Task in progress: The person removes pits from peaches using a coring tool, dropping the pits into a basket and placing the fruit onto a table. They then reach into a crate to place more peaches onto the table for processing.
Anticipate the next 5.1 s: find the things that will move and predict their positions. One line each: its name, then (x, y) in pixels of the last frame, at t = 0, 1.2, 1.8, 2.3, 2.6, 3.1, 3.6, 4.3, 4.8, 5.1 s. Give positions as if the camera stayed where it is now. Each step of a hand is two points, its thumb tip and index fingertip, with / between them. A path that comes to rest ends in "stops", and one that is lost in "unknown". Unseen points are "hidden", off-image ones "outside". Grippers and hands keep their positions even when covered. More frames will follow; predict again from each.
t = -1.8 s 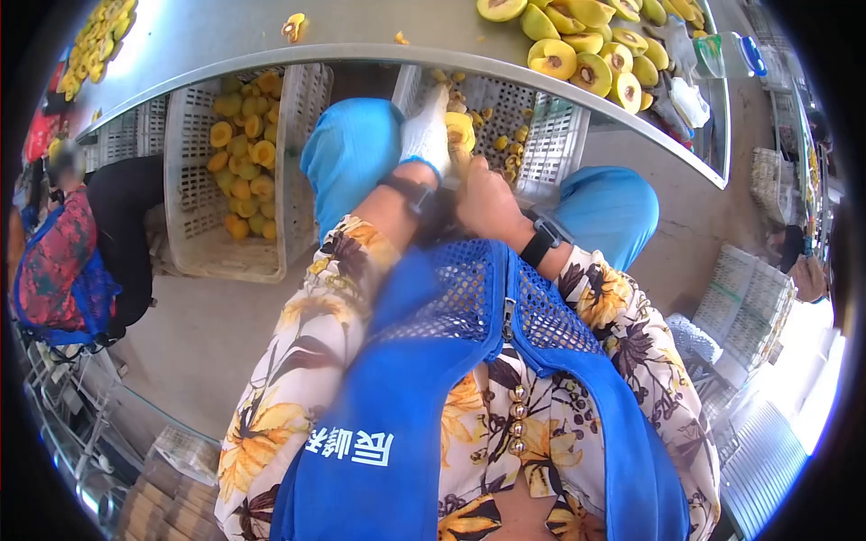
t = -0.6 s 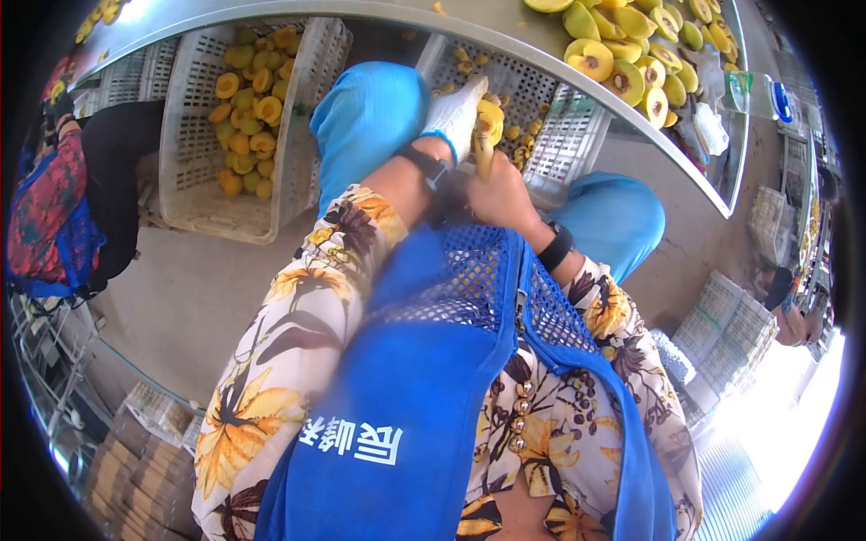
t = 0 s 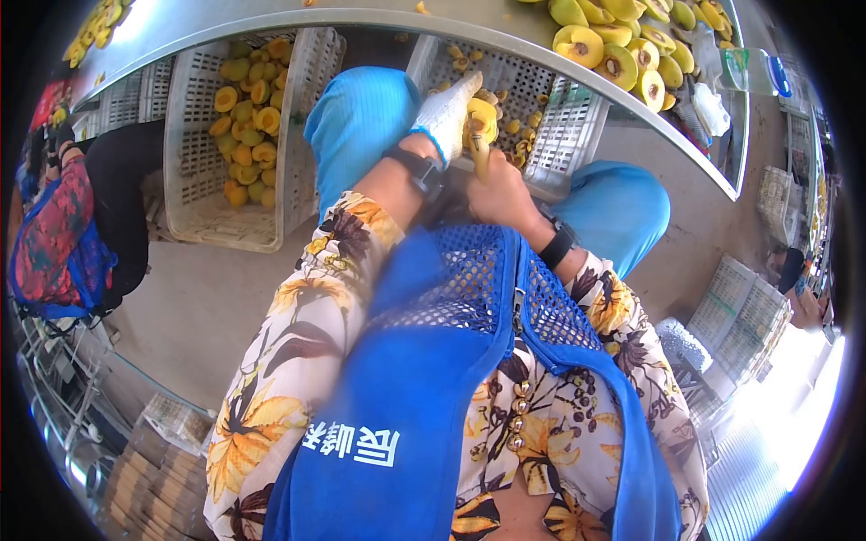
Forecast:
yellow peach half: (480, 122) (485, 103) (481, 110) (487, 114) (481, 117) (481, 112) (485, 119) (480, 109) (483, 119) (487, 118)
left hand: (476, 74)/(488, 100) (480, 64)/(489, 84) (476, 68)/(484, 91) (490, 75)/(492, 99) (473, 70)/(484, 93) (461, 57)/(480, 86) (474, 67)/(493, 96) (445, 63)/(480, 87) (461, 68)/(488, 97) (468, 66)/(492, 95)
right hand: (474, 176)/(485, 170) (454, 165)/(456, 170) (466, 168)/(465, 176) (467, 174)/(466, 179) (461, 179)/(462, 175) (466, 168)/(470, 165) (462, 170)/(471, 162) (465, 166)/(477, 154) (463, 177)/(470, 165) (464, 182)/(462, 171)

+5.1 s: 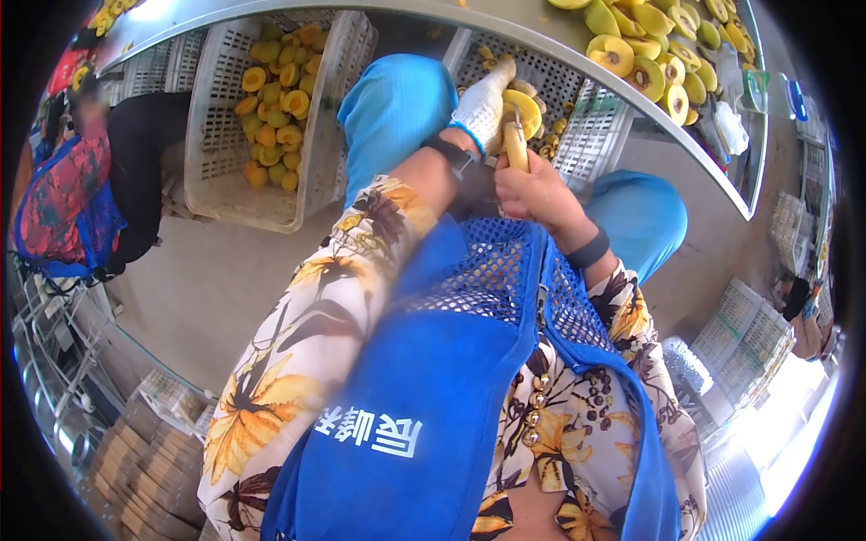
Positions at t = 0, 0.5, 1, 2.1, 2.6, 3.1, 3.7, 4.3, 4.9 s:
wooden-handled coring tool: (516, 143) (515, 150) (522, 147) (561, 154) (618, 149) (657, 121) (613, 95) (575, 128) (557, 131)
yellow peach half: outside outside outside outside outside (571, 20) (537, 59) (538, 84) (536, 85)
left hand: (506, 63)/(528, 93) (505, 65)/(528, 96) (509, 58)/(541, 93) (577, 137)/(586, 114) (607, 18)/outside (598, 23)/(612, 8) (564, 24)/(581, 44) (573, 45)/(583, 65) (580, 49)/(576, 68)
right hand: (496, 173)/(495, 163) (495, 179)/(499, 170) (507, 176)/(503, 166) (556, 175)/(570, 167) (602, 167)/(620, 156) (644, 120)/(636, 119) (599, 105)/(611, 103) (566, 165)/(583, 162) (547, 157)/(555, 155)

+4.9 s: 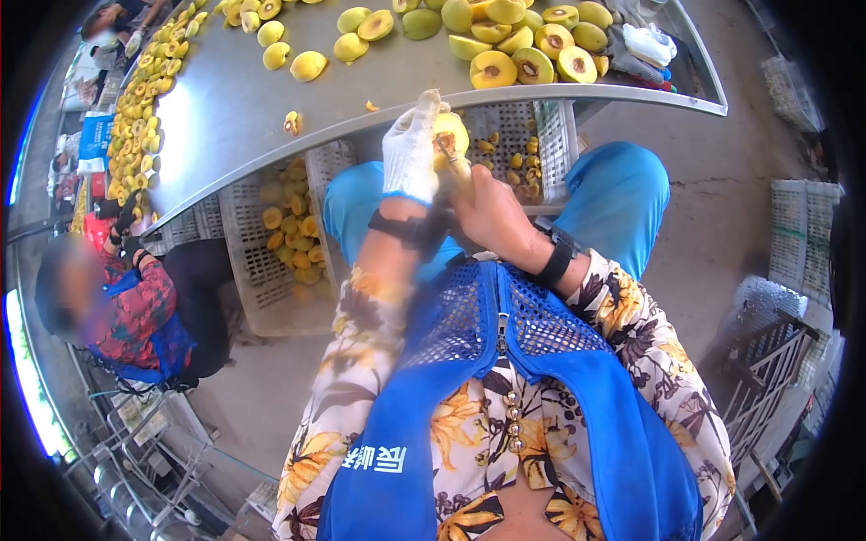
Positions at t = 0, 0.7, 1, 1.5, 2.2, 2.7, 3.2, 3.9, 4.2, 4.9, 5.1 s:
wooden-handled coring tool: (459, 168) (468, 187) (483, 172) (519, 158) (479, 92) (513, 132) (496, 165) (453, 156) (426, 158) (497, 153) (520, 150)
yellow peach half: (449, 135) (461, 147) (378, 152) hidden hidden hidden hidden hidden hidden hidden hidden
yellow peach half: (492, 70) (492, 70) (492, 70) (499, 73) (442, 187) (512, 213) (512, 213) (512, 213) hidden hidden hidden
left hand: (428, 98)/(443, 110) (453, 119)/(463, 128) (339, 133)/(368, 133) (499, 72)/(479, 51) (457, 72)/(459, 62) (345, 122)/(354, 115) (340, 121)/(361, 119) (431, 115)/(450, 128) (417, 122)/(432, 133) (502, 144)/(499, 166) (528, 136)/(518, 168)
right hand: (460, 193)/(472, 187) (468, 219)/(465, 212) (483, 202)/(474, 199) (506, 179)/(513, 175) (458, 105)/(461, 110) (498, 149)/(507, 145) (489, 179)/(502, 171) (514, 242)/(510, 229) (549, 252)/(544, 249) (545, 235)/(544, 227) (545, 239)/(545, 229)

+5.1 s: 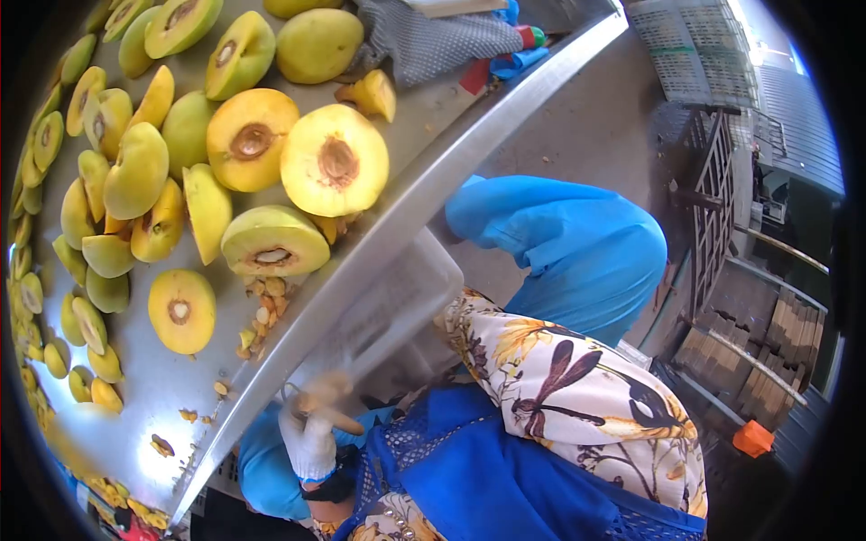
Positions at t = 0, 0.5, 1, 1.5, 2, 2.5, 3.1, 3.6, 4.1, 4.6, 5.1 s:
wooden-handled coring tool: (326, 411) (326, 429) (355, 504) (327, 493) (362, 463) (348, 424) (337, 424) (322, 447) (332, 446) stops
yellow peach half: hidden hidden (394, 394) (313, 462) (316, 437) (310, 424) (280, 423) (292, 430) (312, 433) (307, 423) (309, 431)
left hand: (321, 419)/(339, 402) (323, 430)/(327, 407) (324, 505)/(344, 478) (282, 505)/(293, 479) (282, 468)/(298, 436) (272, 471)/(281, 444) (251, 462)/(256, 434) (266, 471)/(262, 444) (299, 449)/(303, 431) (274, 449)/(289, 427) (282, 460)/(292, 442)
right hand: (415, 296)/(409, 280) (436, 318)/(430, 295) (409, 430)/(387, 393) (348, 472)/(323, 462) (341, 474)/(306, 453) (335, 454)/(326, 415) (347, 439)/(343, 414) (344, 457)/(350, 442) (363, 453)/(362, 443) (357, 451)/(356, 435) (355, 464)/(353, 449)

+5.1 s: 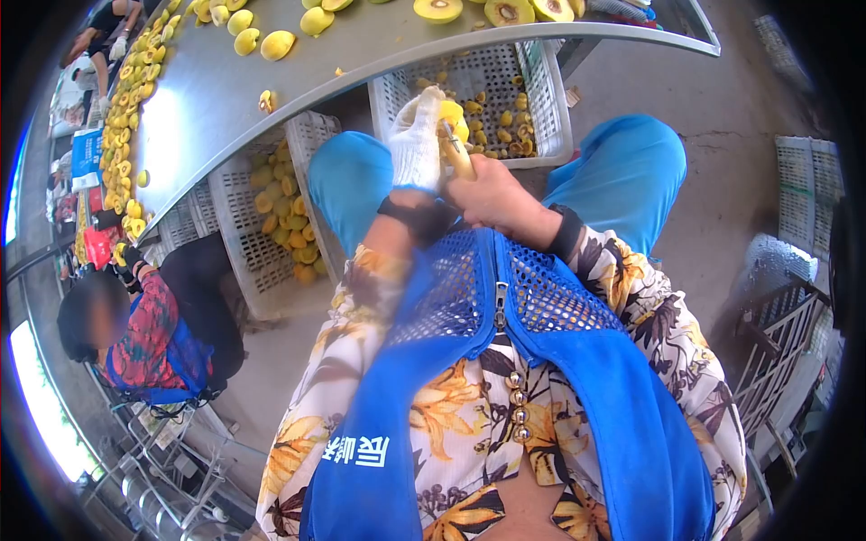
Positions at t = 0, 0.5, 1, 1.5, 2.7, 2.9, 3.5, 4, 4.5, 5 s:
wooden-handled coring tool: (457, 153) (457, 156) (456, 159) (450, 157) (445, 154) (469, 115) (476, 122) (493, 50) (458, 119) (446, 135)
yellow peach half: (451, 123) (451, 125) (448, 126) (440, 127) (445, 122) (353, 125) hidden hidden hidden hidden
yellow-green peach half: (438, 7) (438, 7) (438, 7) (438, 7) (438, 7) (438, 7) (448, 10) (446, 59) (423, 105) (433, 116)
left hand: (431, 91)/(444, 100) (423, 85)/(447, 101) (417, 83)/(449, 101) (410, 87)/(440, 98) (413, 86)/(442, 100) (318, 112)/(347, 107) (452, 1)/outside (435, 52)/(424, 42) (390, 83)/(418, 81) (404, 87)/(428, 89)
right hand: (453, 186)/(456, 184) (454, 187)/(454, 192) (455, 188)/(458, 180) (445, 195)/(446, 188) (445, 188)/(441, 179) (453, 148)/(448, 147) (471, 145)/(480, 146) (461, 75)/(474, 55) (461, 140)/(475, 131) (462, 167)/(471, 155)

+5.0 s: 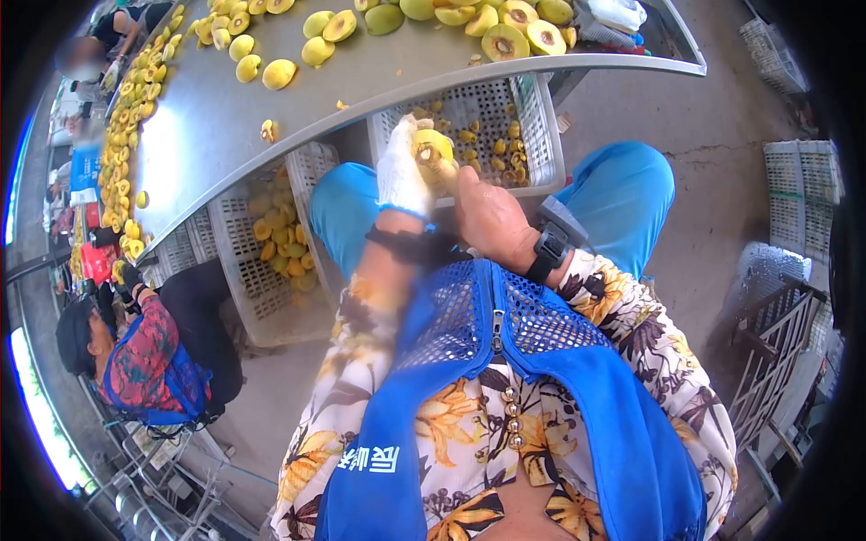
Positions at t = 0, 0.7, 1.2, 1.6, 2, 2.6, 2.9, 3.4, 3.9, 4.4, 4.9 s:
wooden-handled coring tool: (445, 170) (439, 171) (444, 169) (446, 178) (441, 185) (447, 193) (448, 192) (440, 185) (436, 148) (431, 156) (449, 154)
yellow-green peach half: (432, 151) (428, 153) (432, 148) (438, 156) (430, 158) (439, 166) (436, 165) (438, 155) (320, 171) hidden hidden
peach pit: hidden hidden hidden hidden hidden hidden hidden hidden (424, 116) (402, 134) (431, 127)
left hand: (404, 123)/(427, 125) (400, 121)/(421, 126) (400, 110)/(424, 124) (413, 109)/(445, 128) (403, 121)/(424, 130) (411, 123)/(436, 139) (407, 121)/(436, 138) (400, 126)/(428, 129) (275, 152)/(307, 147) (409, 134)/(416, 134) (420, 137)/(423, 137)
right hand: (461, 201)/(469, 190) (457, 207)/(463, 192) (459, 202)/(464, 191) (457, 211)/(463, 199) (447, 210)/(449, 202) (453, 212)/(456, 204) (451, 212)/(453, 207) (441, 215)/(443, 208) (427, 183)/(426, 173) (432, 184)/(439, 182) (450, 187)/(460, 181)

